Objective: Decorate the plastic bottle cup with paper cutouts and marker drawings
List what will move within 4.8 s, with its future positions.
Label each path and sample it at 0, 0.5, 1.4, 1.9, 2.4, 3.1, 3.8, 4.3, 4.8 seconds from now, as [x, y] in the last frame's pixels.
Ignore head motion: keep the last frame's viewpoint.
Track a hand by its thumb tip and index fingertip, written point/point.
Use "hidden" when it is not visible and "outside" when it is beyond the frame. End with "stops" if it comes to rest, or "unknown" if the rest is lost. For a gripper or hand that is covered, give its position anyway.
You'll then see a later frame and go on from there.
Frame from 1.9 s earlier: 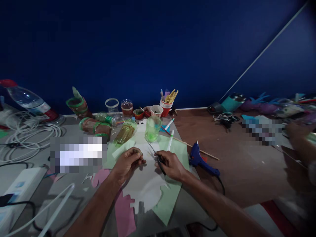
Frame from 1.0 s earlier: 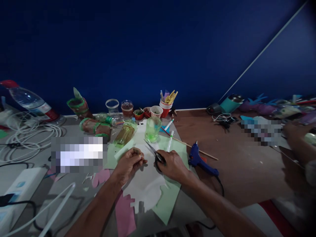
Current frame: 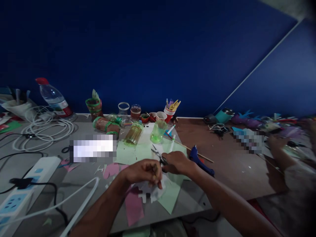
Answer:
small pink paper cutout: [111, 170] [111, 170] [108, 173] [138, 140] [157, 148] [155, 151] [159, 146] stops
left hand: [158, 180]/[156, 177] [148, 155]/[146, 154] [154, 236]/[163, 222] [161, 191]/[162, 188] [150, 149]/[149, 150] [156, 152]/[152, 154] [145, 134]/[140, 139] [117, 123]/[108, 127] [120, 121]/[111, 127]
right hand: [164, 167]/[165, 160] [164, 161]/[165, 159] [111, 178]/[114, 171] [137, 142]/[137, 143] [160, 153]/[158, 148] [157, 155]/[155, 144] [161, 150]/[161, 148] stops

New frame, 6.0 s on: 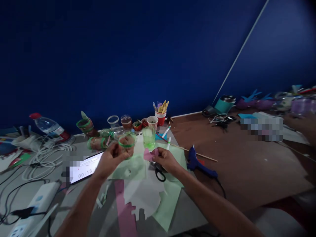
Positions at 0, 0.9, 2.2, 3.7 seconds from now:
small pink paper cutout: [150, 155] [154, 165] [153, 168] [153, 168]
brown bottle cup with green trim: [126, 145] [137, 157] [138, 160] [137, 160]
left hand: [128, 151]/[125, 143] [140, 161]/[138, 154] [141, 164]/[139, 157] [138, 162]/[134, 165]
right hand: [151, 158]/[154, 156] [161, 165]/[157, 165] unknown

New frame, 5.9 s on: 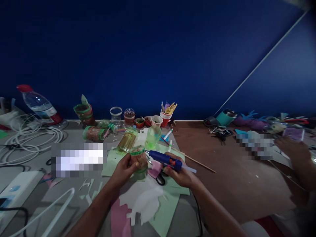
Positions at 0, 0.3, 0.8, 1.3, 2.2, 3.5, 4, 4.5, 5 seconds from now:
small pink paper cutout: [155, 169] [155, 169] [155, 169] [155, 169] [155, 166] [142, 151] stops
blue hot glue gun: [166, 161] [167, 156] [187, 162] hidden hidden [191, 172] stops
left hand: [140, 161]/[135, 164] [139, 162]/[136, 162] [138, 159]/[135, 159] [139, 161]/[138, 157] [139, 161]/[134, 164] [140, 164]/[133, 165] [141, 164]/[135, 166] stops
right hand: [162, 167]/[166, 168] [164, 163]/[165, 161] [193, 171]/[186, 161] unknown

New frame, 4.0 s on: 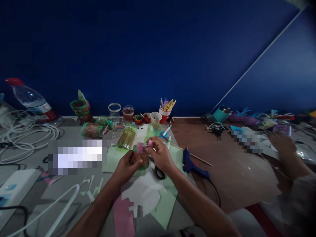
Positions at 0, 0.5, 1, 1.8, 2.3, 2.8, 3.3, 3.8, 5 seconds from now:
left hand: [142, 160]/[136, 161] [142, 160]/[137, 161] [142, 161]/[137, 162] [143, 161]/[135, 163] [142, 160]/[136, 162] [143, 161]/[141, 157] [143, 161]/[142, 156] [142, 162]/[141, 158] [142, 161]/[136, 162]
right hand: [147, 147]/[149, 148] [148, 147]/[149, 147] [148, 148]/[147, 148] [143, 151]/[147, 140] [144, 151]/[147, 141] [147, 149]/[147, 145] [149, 150]/[148, 142] [148, 149]/[149, 143] [139, 153]/[145, 138]

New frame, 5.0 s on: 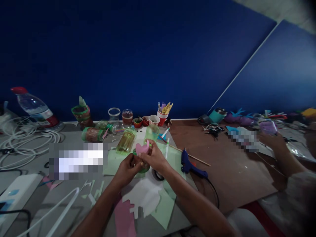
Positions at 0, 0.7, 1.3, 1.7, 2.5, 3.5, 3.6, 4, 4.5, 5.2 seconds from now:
small pink paper cutout: [142, 148] [144, 151] [136, 145] [134, 142] [138, 138] [131, 144] [133, 143] [131, 140] [136, 142] [151, 140]
brown bottle cup with green trim: [142, 163] [141, 162] [139, 156] [138, 154] [140, 152] [137, 156] [139, 156] [137, 156] [140, 155] [143, 156]
left hand: [142, 162]/[136, 164] [144, 163]/[136, 165] [140, 157]/[135, 161] [139, 157]/[135, 162] [137, 155]/[138, 155] [139, 162]/[139, 154] [139, 162]/[140, 155] [138, 158]/[140, 154] [142, 160]/[142, 157] [138, 159]/[144, 156]
right hand: [138, 154]/[144, 141] [139, 157]/[145, 141] [145, 148]/[146, 141] [140, 158]/[140, 149] [142, 154]/[142, 147] [142, 150]/[141, 149] [143, 150]/[142, 148] [156, 144]/[154, 141] [187, 168]/[185, 163] [148, 155]/[144, 145]

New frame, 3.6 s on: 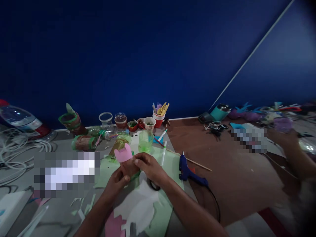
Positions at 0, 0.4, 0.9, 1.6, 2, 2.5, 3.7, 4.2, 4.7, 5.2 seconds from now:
small pink paper cutout: [123, 153] [122, 151] [126, 152] [142, 150] [137, 152] [138, 149] [134, 152] [132, 151] [136, 153] [136, 153]
brown bottle cup with green trim: [130, 168] [128, 167] [131, 167] [133, 170] [133, 174] [135, 170] [135, 171] [134, 171] [136, 174] [136, 174]
blue hot glue gun: [187, 171] [187, 171] [187, 171] [187, 171] [187, 171] [187, 171] [187, 171] [187, 171] [187, 170] [195, 163]
left hand: [130, 176]/[133, 165] [128, 172]/[132, 164] [132, 174]/[134, 168] [126, 175]/[136, 167] [134, 184]/[140, 170] [136, 179]/[140, 167] [137, 181]/[139, 172] [134, 179]/[139, 170] [135, 181]/[139, 178] [134, 181]/[139, 176]
right hand: [134, 161]/[134, 159] [145, 158]/[144, 153] [184, 179]/[182, 172] [138, 170]/[134, 156] [141, 173]/[134, 160] [149, 155]/[141, 157] [138, 179]/[140, 155] [163, 167]/[162, 157] [197, 180]/[190, 164] [190, 176]/[184, 163]

